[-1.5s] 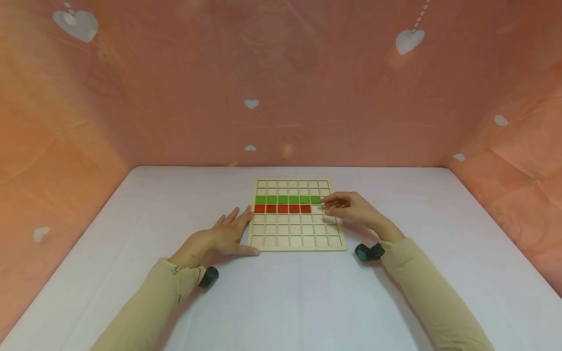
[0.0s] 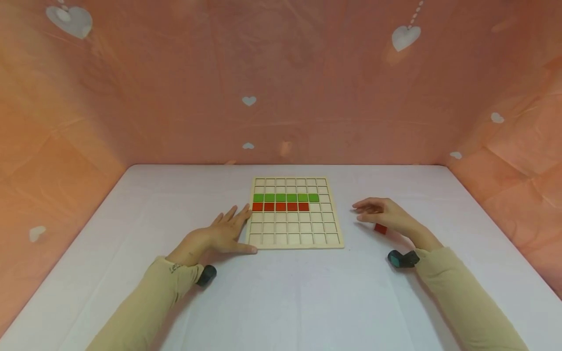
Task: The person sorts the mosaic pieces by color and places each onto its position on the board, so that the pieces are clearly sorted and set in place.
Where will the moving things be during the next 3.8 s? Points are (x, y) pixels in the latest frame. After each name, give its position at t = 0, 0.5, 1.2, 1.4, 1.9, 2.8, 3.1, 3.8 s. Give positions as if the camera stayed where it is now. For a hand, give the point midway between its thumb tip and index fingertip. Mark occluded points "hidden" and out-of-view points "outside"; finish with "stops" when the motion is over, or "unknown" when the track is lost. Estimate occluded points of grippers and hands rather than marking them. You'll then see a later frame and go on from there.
red square mosaic tile: (380, 228) (380, 228) (381, 228) (381, 228) (379, 228) (368, 220) (356, 214) hidden
right hand: (352, 213) (365, 218) (376, 229) (375, 229) (375, 230) (364, 222) (352, 215) unknown

